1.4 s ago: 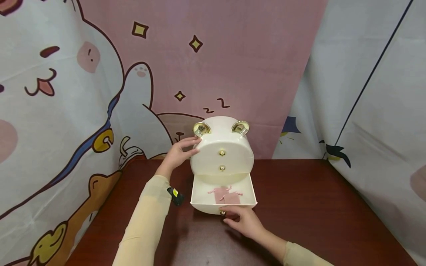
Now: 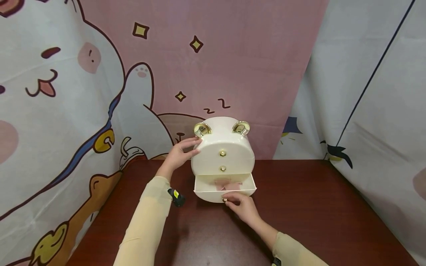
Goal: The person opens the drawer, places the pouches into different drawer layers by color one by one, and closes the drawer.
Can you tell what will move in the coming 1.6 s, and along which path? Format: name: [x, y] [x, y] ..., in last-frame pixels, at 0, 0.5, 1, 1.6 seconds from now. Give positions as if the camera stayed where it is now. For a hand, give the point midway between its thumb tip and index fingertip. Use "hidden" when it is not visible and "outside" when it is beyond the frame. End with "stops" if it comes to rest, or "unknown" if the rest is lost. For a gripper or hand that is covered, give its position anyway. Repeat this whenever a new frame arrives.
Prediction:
white drawer with gold knob: [225, 190] [223, 184] [223, 181] [222, 180]
right hand: [229, 201] [227, 190] [226, 186] [226, 183]

